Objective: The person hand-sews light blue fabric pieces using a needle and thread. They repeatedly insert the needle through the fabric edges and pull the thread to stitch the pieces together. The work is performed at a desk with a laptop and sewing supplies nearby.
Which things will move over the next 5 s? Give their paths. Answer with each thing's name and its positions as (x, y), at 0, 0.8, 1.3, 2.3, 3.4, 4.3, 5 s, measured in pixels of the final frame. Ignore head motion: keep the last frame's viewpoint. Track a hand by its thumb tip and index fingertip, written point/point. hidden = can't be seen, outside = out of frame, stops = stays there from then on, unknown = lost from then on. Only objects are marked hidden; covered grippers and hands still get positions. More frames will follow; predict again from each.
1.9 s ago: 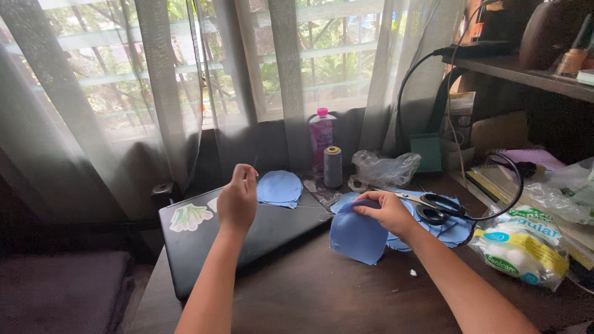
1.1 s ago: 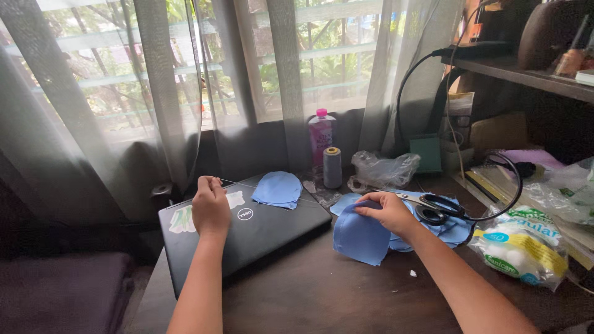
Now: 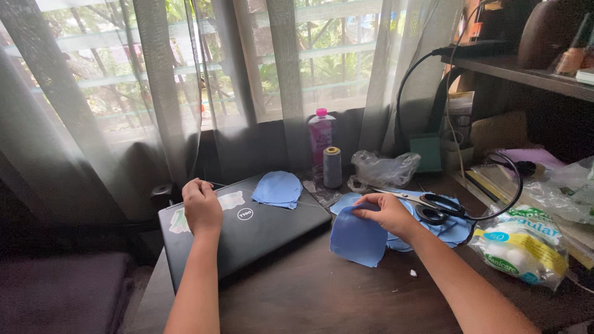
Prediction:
sewing needle with thread: (202, 181) (333, 208) (338, 211) (339, 210) (339, 198) (280, 176) (218, 168)
left hand: (203, 181)/(209, 187) (330, 212)/(333, 211) (338, 211)/(334, 216) (337, 211)/(340, 216) (338, 208)/(337, 206) (282, 185)/(275, 184) (221, 170)/(224, 172)

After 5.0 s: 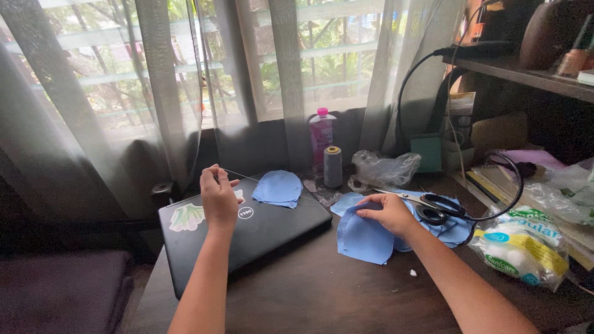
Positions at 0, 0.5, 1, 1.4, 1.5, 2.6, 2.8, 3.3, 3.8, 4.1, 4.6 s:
light blue layered fabric pieces: (365, 236) (365, 236) (362, 236) (357, 238) (357, 238) (352, 240) (353, 240) (353, 243) (353, 241) (349, 240) (348, 238)
sewing needle with thread: (218, 167) (197, 170) (213, 172) (318, 189) (331, 200) (336, 209) (338, 209) (341, 212) (344, 209) (340, 208) (336, 209)
left hand: (221, 169)/(225, 171) (202, 172)/(205, 172) (214, 169)/(218, 171) (305, 202)/(318, 192) (327, 209)/(328, 206) (334, 214)/(331, 215) (335, 217)/(330, 217) (329, 220)/(329, 221) (343, 212)/(342, 213) (340, 213)/(334, 199) (335, 207)/(332, 213)
right hand: (359, 215)/(357, 209) (359, 215)/(358, 210) (357, 215)/(356, 208) (354, 214)/(352, 210) (352, 214)/(349, 211) (349, 215)/(346, 212) (349, 215)/(346, 212) (349, 218)/(346, 215) (349, 214)/(348, 213) (347, 216)/(343, 210) (346, 219)/(342, 214)

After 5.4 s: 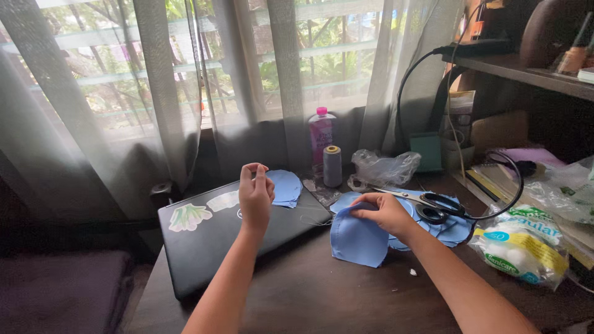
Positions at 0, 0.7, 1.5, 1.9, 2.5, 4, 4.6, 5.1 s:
sewing needle with thread: (264, 167) (217, 178) (189, 177) (186, 177) (282, 177) (340, 208) stops
left hand: (262, 168)/(267, 171) (220, 176)/(222, 178) (191, 183)/(196, 180) (189, 182)/(196, 181) (281, 177)/(286, 179) (340, 209)/(339, 214) stops

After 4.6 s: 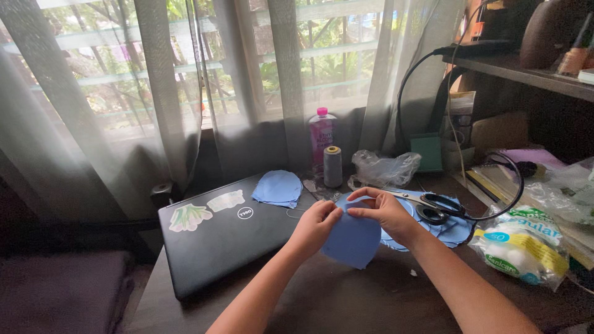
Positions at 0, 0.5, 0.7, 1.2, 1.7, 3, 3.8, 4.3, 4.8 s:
light blue layered fabric pieces: (352, 238) (351, 239) (351, 239) (352, 238) (350, 238) (352, 232) (359, 232) (362, 233) (365, 235)
sewing needle with thread: (342, 209) (341, 209) (341, 209) (342, 209) (342, 208) (342, 206) (299, 173) (253, 176) (208, 168)
left hand: (340, 211)/(338, 218) (340, 210)/(340, 215) (339, 210)/(340, 216) (341, 210)/(339, 217) (342, 210)/(339, 217) (343, 212)/(341, 210) (300, 176)/(300, 180) (251, 175)/(249, 179) (207, 169)/(214, 172)
right hand: (351, 212)/(348, 202) (351, 212)/(347, 202) (349, 212)/(346, 203) (351, 212)/(347, 202) (351, 212)/(346, 203) (351, 210)/(346, 194) (352, 212)/(351, 206) (354, 211)/(356, 207) (356, 213)/(359, 209)

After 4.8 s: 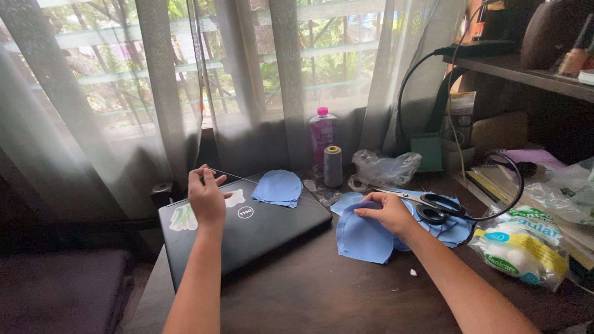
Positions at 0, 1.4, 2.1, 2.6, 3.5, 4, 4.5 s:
sewing needle with thread: (208, 168) (325, 193) (336, 208) (336, 208) (342, 209) (336, 198) (315, 184)
left hand: (207, 169)/(213, 172) (319, 201)/(322, 196) (334, 210)/(331, 212) (333, 212)/(331, 214) (343, 216)/(340, 212) (337, 203)/(334, 194) (313, 190)/(312, 184)

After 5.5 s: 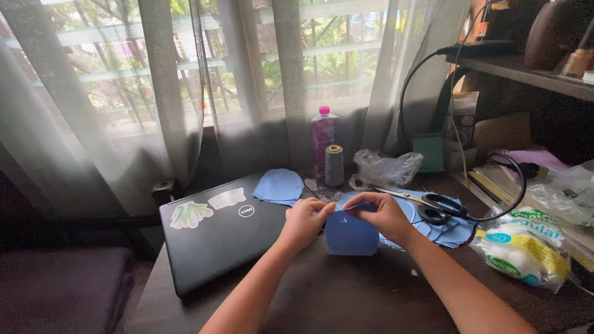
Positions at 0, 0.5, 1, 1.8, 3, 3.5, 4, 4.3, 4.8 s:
light blue layered fabric pieces: (352, 232) (352, 240) (359, 238) (361, 238) (364, 239) (356, 236) (352, 236) stops
sewing needle with thread: (337, 208) (322, 191) (273, 180) (216, 180) (201, 182) (303, 187) (326, 202) (330, 206) (332, 204)
left hand: (334, 206)/(331, 209) (301, 183)/(308, 186) (274, 183)/(270, 185) (212, 177)/(215, 181) (199, 177)/(201, 179) (301, 185)/(303, 187) (325, 201)/(323, 205) (326, 206)/(326, 205) (330, 204)/(329, 208)

